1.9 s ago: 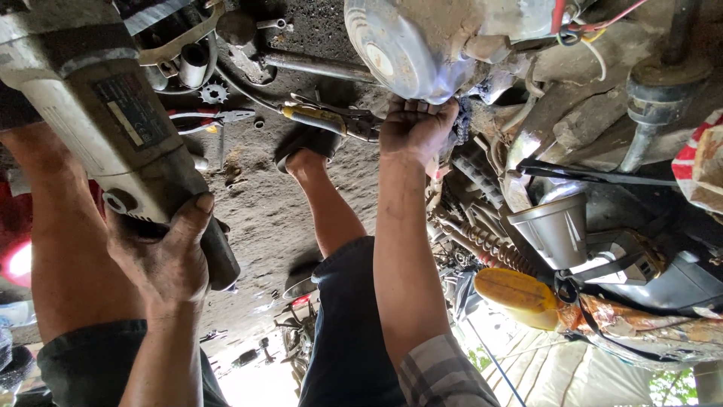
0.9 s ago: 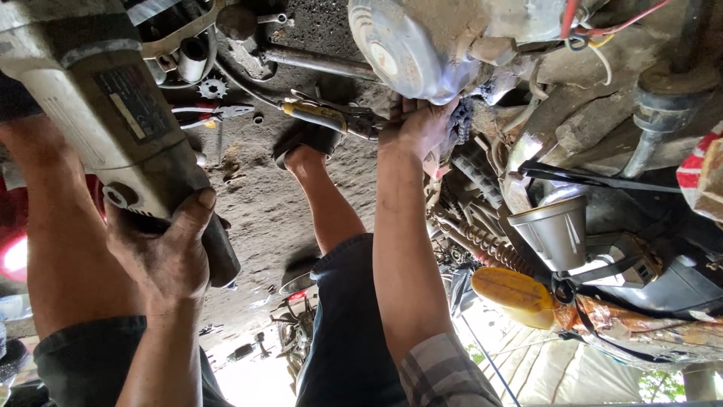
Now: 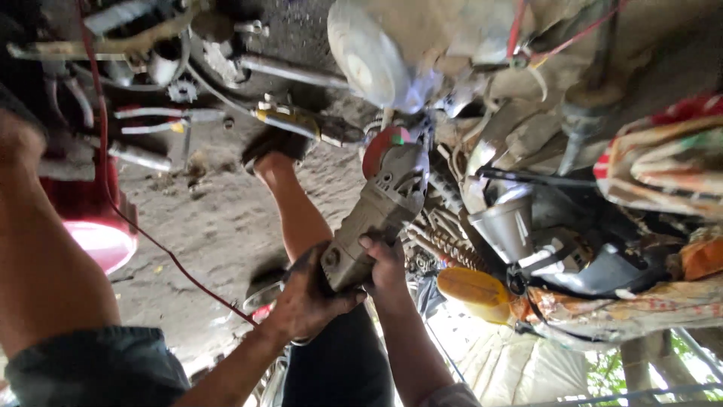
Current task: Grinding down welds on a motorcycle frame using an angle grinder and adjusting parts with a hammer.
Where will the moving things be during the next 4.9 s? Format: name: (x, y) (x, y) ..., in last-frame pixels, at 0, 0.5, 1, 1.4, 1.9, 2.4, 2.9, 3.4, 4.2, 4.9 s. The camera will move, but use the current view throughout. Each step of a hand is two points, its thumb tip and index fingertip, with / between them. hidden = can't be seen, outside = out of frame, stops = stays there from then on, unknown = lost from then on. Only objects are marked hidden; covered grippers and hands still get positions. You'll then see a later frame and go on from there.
angle grinder with red disc: (375, 213) (281, 212) (236, 188) (239, 189) (301, 222) (386, 196) (392, 190) (394, 183) stops
left hand: (364, 299)/(341, 243) (313, 303)/(292, 278) (282, 295)/(251, 261) (282, 290)/(247, 259) (309, 320)/(269, 270) (377, 279)/(346, 228) (385, 265)/(359, 222) (389, 257)/(363, 228) stops
right hand: (363, 243)/(365, 219) (411, 154)/(396, 135) (407, 101)/(403, 74) (412, 105)/(402, 82) (416, 191)/(366, 167) (380, 212)/(385, 193) (387, 197)/(390, 191) (392, 183)/(391, 179) (395, 184)/(392, 182) (396, 177)/(391, 174)

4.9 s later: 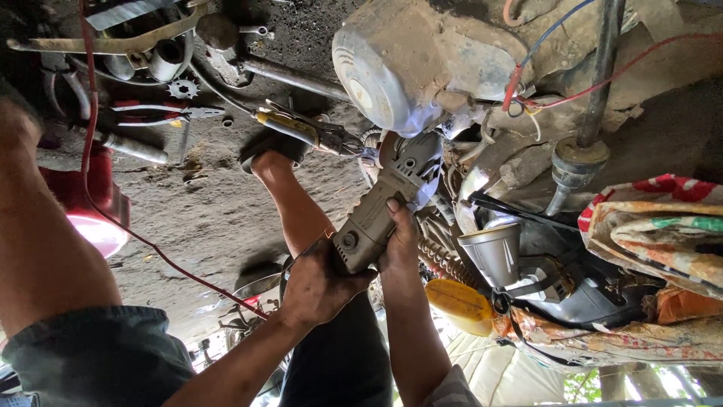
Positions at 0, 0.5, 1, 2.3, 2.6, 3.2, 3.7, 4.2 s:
angle grinder with red disc: (386, 201) (385, 206) (386, 205) (388, 207) (389, 209) (390, 202) (388, 202) (296, 247)
left hand: (380, 275)/(352, 246) (374, 281)/(348, 235) (381, 278)/(351, 238) (382, 278)/(356, 242) (377, 283)/(349, 236) (381, 267)/(350, 245) (379, 277)/(345, 247) (302, 351)/(259, 296)
right hand: (389, 199)/(385, 193) (385, 215)/(383, 201) (388, 205)/(385, 198) (387, 203)/(389, 192) (392, 217)/(389, 198) (393, 201)/(388, 195) (389, 201)/(387, 193) (305, 301)/(302, 256)

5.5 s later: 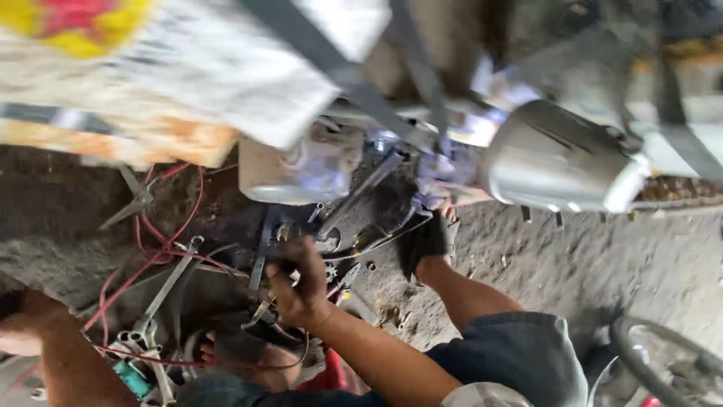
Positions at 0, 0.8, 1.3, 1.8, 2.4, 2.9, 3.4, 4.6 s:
left hand: (11, 299)/(0, 303) outside (311, 261)/(252, 213) (297, 268)/(233, 219) (306, 273)/(247, 222) (311, 274)/(258, 220) (317, 278)/(269, 223) (322, 276)/(283, 226)
right hand: (284, 267)/(281, 259) (375, 156)/(358, 144) (394, 153)/(369, 137) (376, 149)/(368, 151) (372, 157)/(365, 147) (371, 151)/(369, 150) (372, 155)/(364, 149) (374, 150)/(368, 147)

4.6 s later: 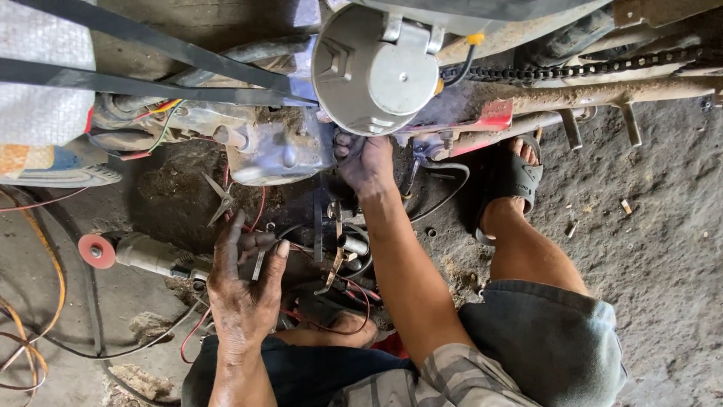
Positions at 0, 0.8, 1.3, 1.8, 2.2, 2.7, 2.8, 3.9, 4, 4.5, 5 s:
claw hammer with black handle: (317, 219) (317, 219) (317, 219) (317, 219) (320, 204) (323, 193) (316, 194) (186, 296) (181, 292) (188, 264) (125, 285)
left hand: (283, 248)/(242, 212) (282, 253)/(239, 215) (282, 254)/(238, 217) (282, 253)/(239, 216) (295, 197)/(277, 192) (326, 204)/(319, 209) (334, 200)/(331, 201) (274, 311)/(264, 305) (254, 309)/(260, 302) (276, 266)/(274, 267) (215, 274)/(230, 292)
right hand: (358, 115)/(348, 115) (366, 112)/(350, 121) (365, 112)/(349, 115) (345, 118)/(363, 117) (333, 215)/(338, 216) (430, 171)/(423, 182) (433, 170)/(431, 172) (272, 339)/(280, 327) (270, 343)/(279, 328) (281, 281)/(295, 283) (339, 107)/(364, 113)

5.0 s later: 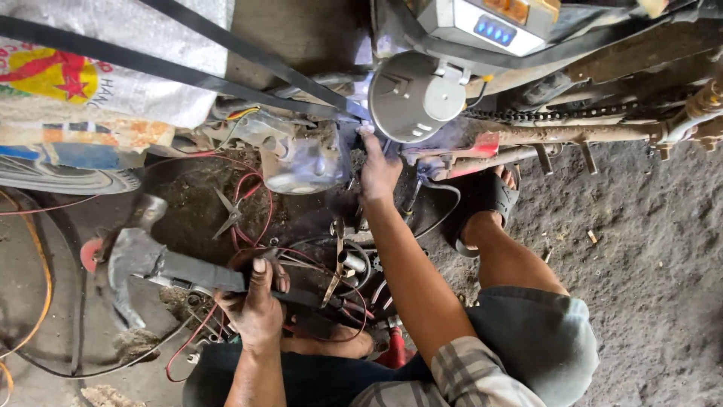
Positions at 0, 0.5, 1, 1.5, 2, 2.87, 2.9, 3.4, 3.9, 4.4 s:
claw hammer with black handle: (175, 267) (191, 307) (194, 290) (236, 271) (249, 263) (279, 218) (297, 192) (286, 225) (287, 225) (322, 192)
left hand: (261, 258)/(268, 278) (265, 276)/(266, 244) (243, 273)/(262, 271) (291, 259)/(289, 262) (302, 256)/(301, 247) (315, 211)/(315, 214) (315, 210)/(315, 216) (295, 253)/(292, 248) (294, 252)/(278, 234) (326, 218)/(326, 217)
right hand: (366, 130)/(380, 138) (368, 166)/(359, 161) (348, 152)/(343, 146) (347, 158)/(338, 151) (342, 154)/(335, 145) (348, 137)/(342, 146) (349, 138)/(344, 147) (346, 148)/(336, 151) (346, 148)/(332, 145) (354, 133)/(346, 148)

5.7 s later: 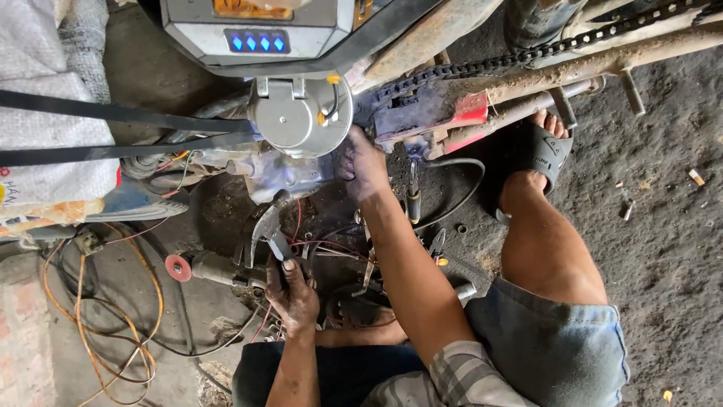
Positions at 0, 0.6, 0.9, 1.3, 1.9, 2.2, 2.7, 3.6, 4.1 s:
claw hammer with black handle: (276, 240) (281, 236) (284, 235) (284, 235) (261, 241) (289, 232) (320, 207) (308, 234) (298, 258)
small metal sprocket: (413, 241) (413, 241) (413, 241) (413, 241) (413, 241) (413, 241) (413, 241) (379, 203) (356, 122)
left hand: (289, 265)/(279, 249) (288, 260)/(295, 255) (288, 260)/(297, 253) (292, 256)/(297, 243) (273, 260)/(297, 266) (298, 240)/(299, 239) (323, 233)/(318, 231) (342, 223)/(338, 217) (353, 292)/(350, 278)
right hand: (346, 129)/(347, 143) (343, 127)/(351, 148) (343, 128)/(353, 146) (343, 125)/(352, 146) (342, 145)/(342, 159) (408, 245)/(422, 245) (461, 241)/(465, 227) (378, 210)/(382, 203) (344, 133)/(356, 125)

